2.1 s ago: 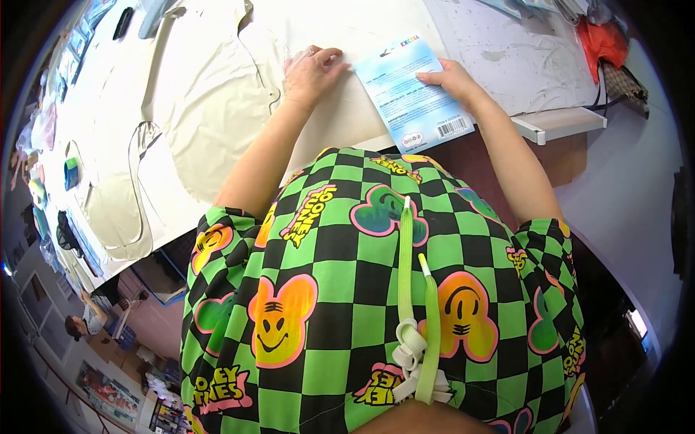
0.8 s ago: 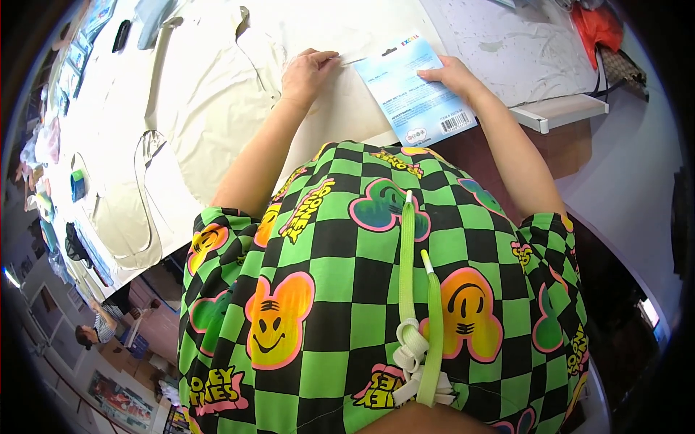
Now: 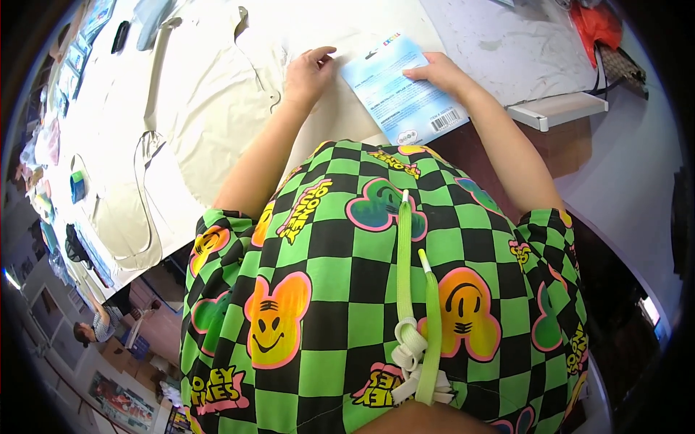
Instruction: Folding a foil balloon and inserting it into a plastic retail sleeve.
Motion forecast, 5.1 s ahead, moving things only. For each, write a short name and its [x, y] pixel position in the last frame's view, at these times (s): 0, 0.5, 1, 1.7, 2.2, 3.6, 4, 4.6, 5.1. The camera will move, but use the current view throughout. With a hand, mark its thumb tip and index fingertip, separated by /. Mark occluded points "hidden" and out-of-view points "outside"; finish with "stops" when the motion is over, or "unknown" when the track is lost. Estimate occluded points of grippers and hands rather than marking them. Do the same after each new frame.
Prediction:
blue printed packaging card: [403, 92] [393, 92] [385, 92] [386, 93] [396, 100] [403, 116] [391, 107] [399, 84] [397, 94]
clear plastic sleeve: [323, 60] [325, 60] [333, 54] [335, 76] [326, 92] [329, 103] [342, 90] [385, 76] [389, 84]
left hand: [332, 62]/[333, 51] [342, 61]/[341, 53] [341, 50]/[356, 26] [343, 66]/[340, 51] [341, 80]/[359, 50] [350, 76]/[354, 61] [366, 74]/[373, 49] [313, 44]/[308, 50] [348, 52]/[351, 51]
right hand: [404, 73]/[403, 68] [389, 72]/[388, 70] [387, 75]/[386, 70] [385, 79]/[384, 73] [391, 86]/[388, 76] [394, 100]/[387, 90] [387, 92]/[373, 75] [400, 65]/[392, 60] [402, 79]/[391, 71]

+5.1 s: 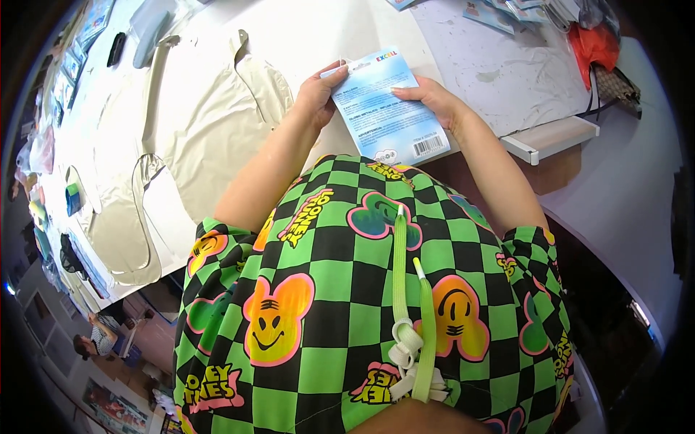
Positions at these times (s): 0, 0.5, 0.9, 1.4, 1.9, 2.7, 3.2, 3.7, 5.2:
blue printed packaging card: [388, 107] [408, 103] [417, 114] [421, 124] [427, 132] [415, 123] [411, 119] [410, 125] [413, 120]
clear plastic sleeve: [380, 98] [393, 90] [405, 103] [398, 110] [362, 97] [360, 87] [348, 90] [344, 97] [332, 104]
left hand: [342, 66]/[345, 65] [349, 55]/[343, 37] [359, 81]/[363, 59] [371, 80]/[396, 60] [371, 90]/[373, 79] [371, 71]/[376, 54] [368, 89]/[356, 80] [363, 78]/[358, 76] [357, 76]/[353, 73]
right hand: [393, 92]/[383, 85] [412, 90]/[405, 81] [420, 99]/[414, 87] [420, 109]/[413, 100] [426, 119]/[418, 106] [413, 110]/[405, 99] [404, 107]/[398, 98] [405, 113]/[399, 104] [407, 104]/[399, 99]

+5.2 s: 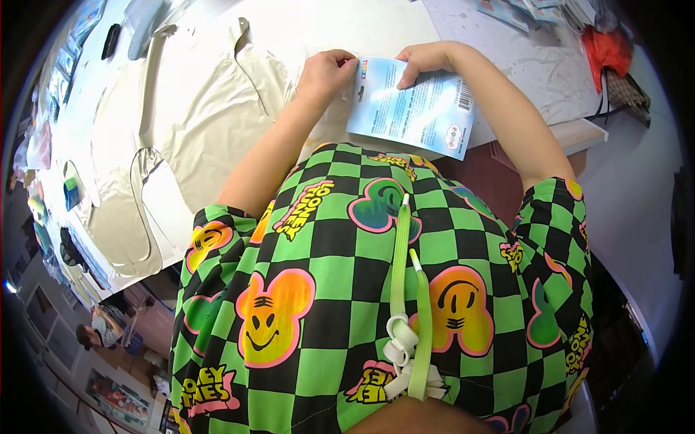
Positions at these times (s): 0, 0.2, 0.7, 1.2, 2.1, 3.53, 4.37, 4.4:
blue printed packaging card: [410, 105] [413, 106] [407, 104] [404, 112] [400, 104] [381, 90] [411, 103] [410, 101]
clear plastic sleeve: [328, 90] [329, 92] [336, 82] [332, 76] [329, 68] [319, 50] [329, 64] [330, 64]
left hand: [354, 61]/[349, 60] [352, 66]/[350, 61] [347, 77]/[351, 63] [346, 71]/[347, 57] [331, 83]/[336, 73] [317, 74]/[316, 54] [345, 81]/[348, 64] [344, 80]/[345, 63]
right hand: [405, 89]/[397, 84] [406, 89]/[397, 83] [402, 85]/[396, 80] [398, 99]/[392, 94] [396, 91]/[390, 86] [381, 72]/[378, 68] [411, 85]/[407, 80] [410, 86]/[406, 81]

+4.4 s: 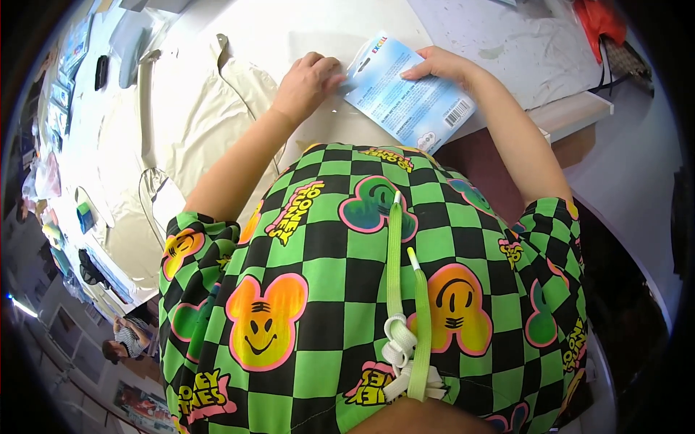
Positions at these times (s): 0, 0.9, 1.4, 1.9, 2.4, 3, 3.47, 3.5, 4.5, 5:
blue printed packaging card: [407, 92] [393, 111] [391, 105] [394, 93] [396, 79] [409, 69] [436, 62] [442, 61] [493, 54] [482, 42]
clear plastic sleeve: [321, 65] [325, 106] [349, 102] [354, 95] hidden hidden hidden hidden hidden [444, 67]
left hand: [338, 80]/[337, 62] [342, 100]/[336, 86] [348, 92]/[340, 87] [344, 79]/[337, 76] [343, 66]/[335, 63] [346, 74]/[334, 57] [359, 52]/[346, 40] [367, 51]/[354, 38] [429, 44]/[425, 26] [435, 25]/outside
right hand: [405, 78]/[401, 72] [391, 102]/[387, 94] [391, 97]/[385, 84] [391, 87]/[386, 74] [395, 65]/[387, 61] [404, 54]/[392, 50] [429, 45]/[412, 38] [434, 46]/[417, 38] [484, 42]/[445, 30] [474, 30]/[449, 25]

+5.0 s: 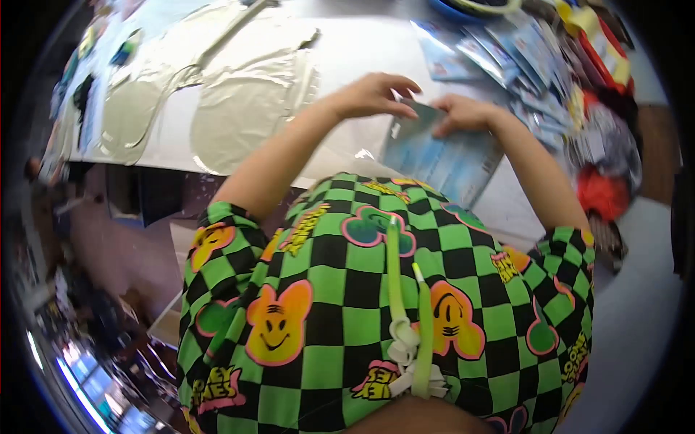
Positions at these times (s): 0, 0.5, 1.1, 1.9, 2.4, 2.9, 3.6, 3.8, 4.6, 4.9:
blue printed packaging card: [440, 150] [448, 156] [442, 155] [436, 152] [426, 130] [416, 127] [402, 129] [404, 129] [427, 118] [430, 103]
clear plastic sleeve: [399, 152] [413, 147] [410, 146] [416, 148] [426, 130] [416, 127] [402, 129] [404, 129] [427, 118] [430, 103]
left hand: [408, 116]/[415, 95] [400, 122]/[398, 114] [397, 118]/[395, 115] [401, 120]/[402, 113] [390, 106]/[392, 97] [380, 75]/[373, 78] [352, 104]/[358, 110] [359, 104]/[367, 110] [403, 108]/[408, 114] [408, 102]/[414, 109]
right hand: [439, 138]/[425, 126] [446, 140]/[434, 127] [439, 143]/[418, 102] [433, 141]/[413, 97] [465, 127]/[463, 117] [452, 134]/[453, 131] [431, 144]/[431, 142] [430, 145]/[432, 141] [444, 134]/[442, 129] [454, 130]/[453, 125]

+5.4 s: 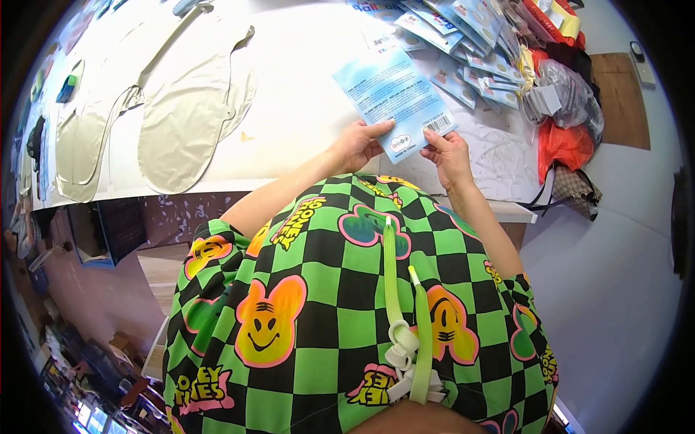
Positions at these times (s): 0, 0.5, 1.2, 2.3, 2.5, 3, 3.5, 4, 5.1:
blue printed packaging card: [394, 100] [385, 91] [380, 92] [373, 109] [357, 118] [372, 74] [350, 79] [349, 70] [374, 94]
clear plastic sleeve: [394, 100] [385, 91] [380, 92] [373, 109] [357, 118] [372, 74] [350, 79] [349, 70] [374, 94]
left hand: [385, 115]/[388, 115] [391, 118]/[389, 113] [353, 98]/[348, 93] [360, 104]/[361, 90] [379, 103]/[378, 89] [273, 30]/[266, 21] [326, 69]/[324, 63] [352, 81]/[345, 68] [353, 81]/[346, 68]
right hand: [427, 130]/[427, 129] [422, 127]/[420, 128] [430, 124]/[427, 124] [426, 98]/[423, 95] [407, 101]/[406, 98] [427, 91]/[420, 88] [401, 115]/[396, 114] [398, 119]/[394, 118] [429, 118]/[426, 121]

